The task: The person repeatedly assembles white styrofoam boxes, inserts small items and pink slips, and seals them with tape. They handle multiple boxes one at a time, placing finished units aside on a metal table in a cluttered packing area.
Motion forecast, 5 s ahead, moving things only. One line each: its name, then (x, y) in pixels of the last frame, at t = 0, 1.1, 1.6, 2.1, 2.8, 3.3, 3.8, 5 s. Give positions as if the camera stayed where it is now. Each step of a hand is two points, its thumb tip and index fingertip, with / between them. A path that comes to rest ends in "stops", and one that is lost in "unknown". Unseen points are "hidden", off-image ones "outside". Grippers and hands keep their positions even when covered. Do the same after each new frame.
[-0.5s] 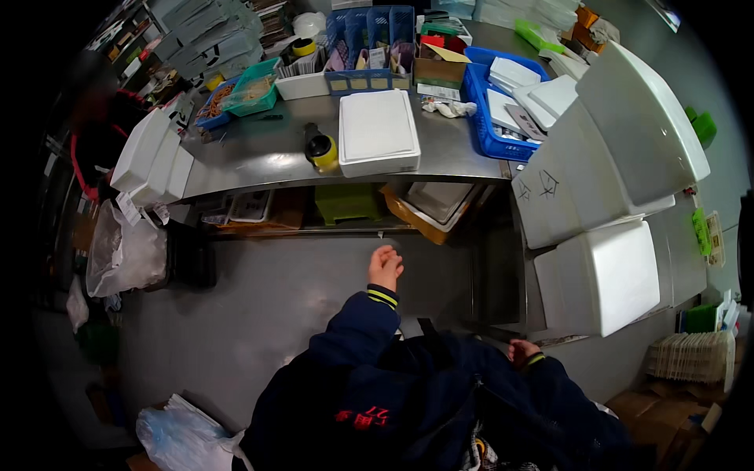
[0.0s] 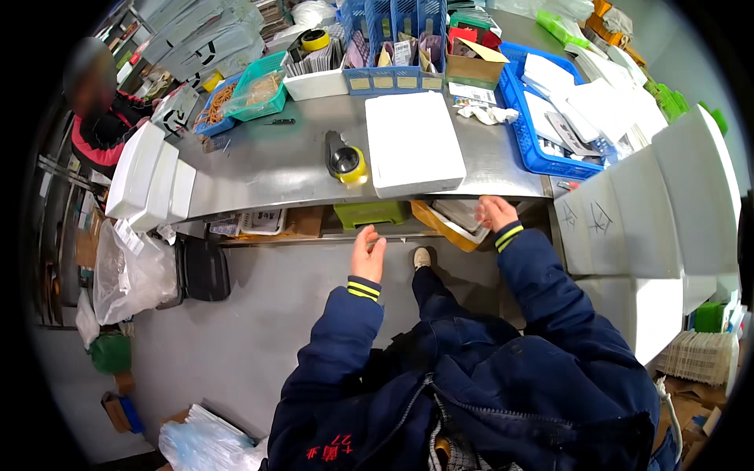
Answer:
white styrofoam box: (413, 142) (316, 136) (277, 163) stops
white padded liner sheet: (413, 137) (311, 129) (272, 161) (254, 146) (294, 152) (292, 141) (221, 161) (259, 156)
left hand: (383, 240)/(373, 227) (281, 156)/(281, 152) (251, 174)/(246, 174) (256, 162)/(256, 165) (301, 158)/(291, 151) (224, 167)/(226, 156) (178, 179)/(186, 171) (241, 176)/(240, 161)
right hand: (486, 201)/(481, 201) (357, 140)/(368, 125) (302, 160)/(314, 156) (267, 162)/(282, 148) (367, 130)/(352, 146) (339, 146)/(343, 142) (253, 163)/(257, 156) (254, 166)/(261, 158)

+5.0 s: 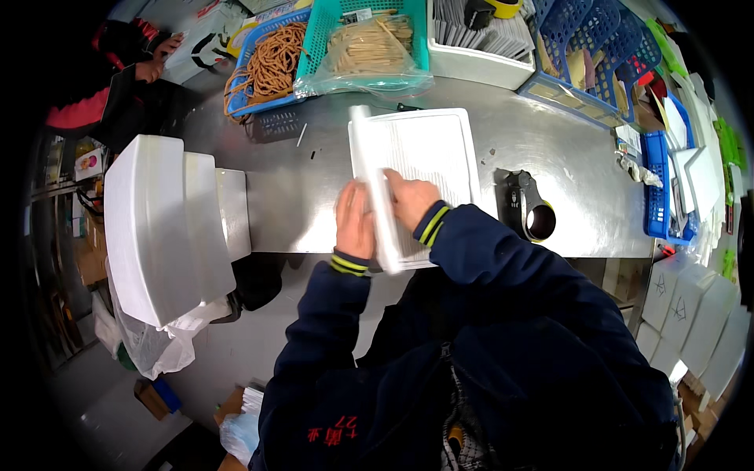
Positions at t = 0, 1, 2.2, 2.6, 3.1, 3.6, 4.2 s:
white padded liner sheet: (401, 183) (416, 188) (417, 179) stops
small wooden knife: hidden hidden hidden (417, 163) (407, 189) (407, 186) hidden
printed leaflet packet: hidden hidden hidden hidden hidden (555, 34) (412, 184)
left hand: (371, 215)/(363, 188) (433, 252)/(426, 198) (435, 258)/(429, 208) (432, 255)/(424, 227) (424, 242)/(415, 237) (418, 229)/(412, 226) (405, 226)/(389, 191)
right hand: (390, 197)/(393, 178) (394, 169)/(391, 136) (390, 58)/(390, 58) (437, 188)/(433, 175) (522, 69)/(531, 63) (579, 66)/(574, 69) (460, 153)/(458, 145)

